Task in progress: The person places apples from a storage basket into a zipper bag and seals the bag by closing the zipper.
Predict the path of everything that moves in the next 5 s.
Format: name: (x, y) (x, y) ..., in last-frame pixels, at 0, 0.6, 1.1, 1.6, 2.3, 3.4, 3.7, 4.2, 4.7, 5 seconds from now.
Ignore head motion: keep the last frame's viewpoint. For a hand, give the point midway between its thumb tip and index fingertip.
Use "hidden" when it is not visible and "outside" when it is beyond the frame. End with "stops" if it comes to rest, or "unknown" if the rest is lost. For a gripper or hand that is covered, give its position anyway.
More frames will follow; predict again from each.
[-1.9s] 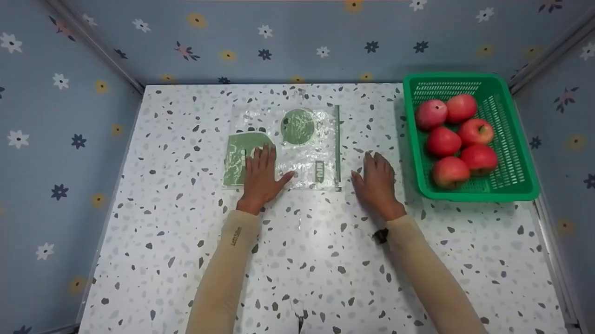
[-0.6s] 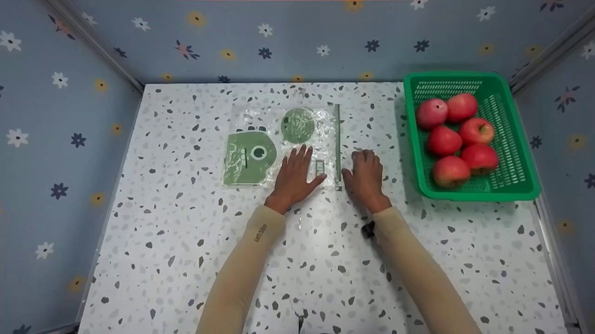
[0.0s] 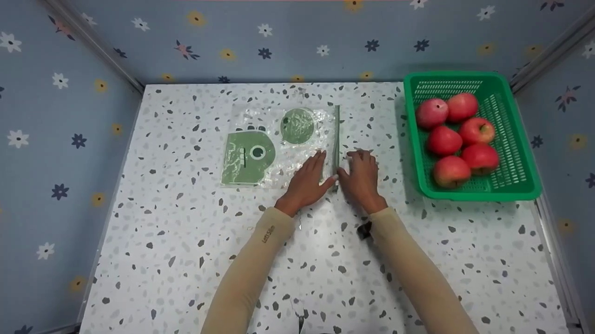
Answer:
right hand: (336, 157) (328, 157) (323, 163) (329, 163) (334, 160) (336, 160) stops

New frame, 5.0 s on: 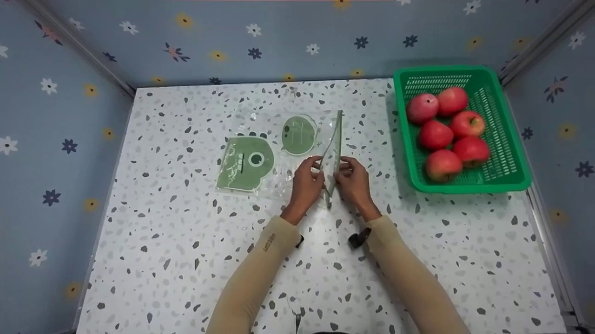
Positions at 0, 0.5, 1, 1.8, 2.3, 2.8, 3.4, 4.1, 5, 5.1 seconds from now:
right hand: (332, 161) (335, 162) (338, 162) (349, 154) (377, 150) (411, 146) (438, 154) (439, 161) (431, 154) (431, 154)

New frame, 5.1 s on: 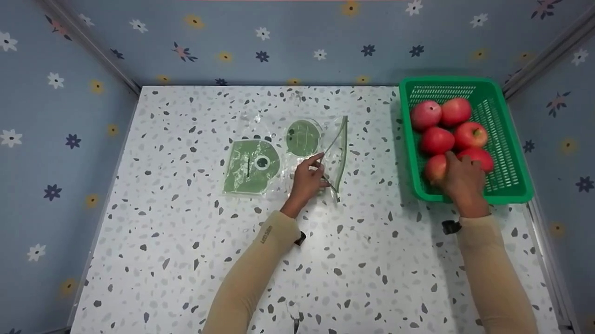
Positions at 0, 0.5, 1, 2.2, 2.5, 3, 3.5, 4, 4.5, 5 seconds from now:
red apple with yellow patch: (442, 170) (442, 171) (443, 168) (429, 150) (419, 148) (392, 149) (374, 155) (358, 159) (344, 161) (337, 161)
right hand: (434, 164) (432, 167) (433, 162) (422, 144) (411, 142) (385, 145) (367, 152) (352, 155) (337, 157) (327, 157)

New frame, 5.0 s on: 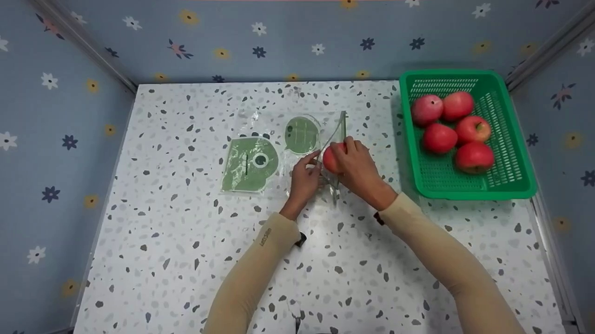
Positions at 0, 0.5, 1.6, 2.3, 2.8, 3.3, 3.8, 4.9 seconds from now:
right hand: (326, 155) (322, 153) (318, 151) (344, 147) (370, 142) (403, 135) (431, 134) (465, 148)

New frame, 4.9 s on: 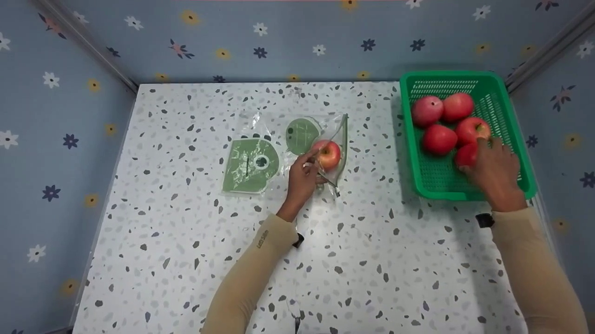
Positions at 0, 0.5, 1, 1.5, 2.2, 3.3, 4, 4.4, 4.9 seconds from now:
red apple: (471, 158) (470, 157) (471, 157) (468, 159) (465, 162) (469, 162) (461, 158) (457, 154) (449, 141)
right hand: (465, 149) (466, 153) (468, 153) (463, 151) (458, 156) (463, 151) (453, 150) (448, 146) (443, 135)

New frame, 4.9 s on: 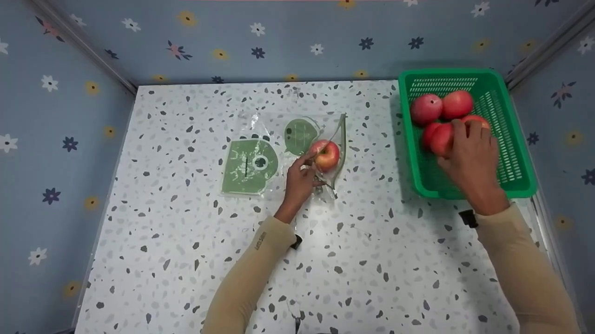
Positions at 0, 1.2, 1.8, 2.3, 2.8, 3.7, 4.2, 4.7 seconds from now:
red apple: (447, 140) (390, 144) (366, 154) (358, 156) (354, 156) (341, 159) (337, 160) (334, 160)
right hand: (442, 134) (383, 140) (358, 149) (349, 151) (343, 150) (332, 151) (328, 151) (322, 152)

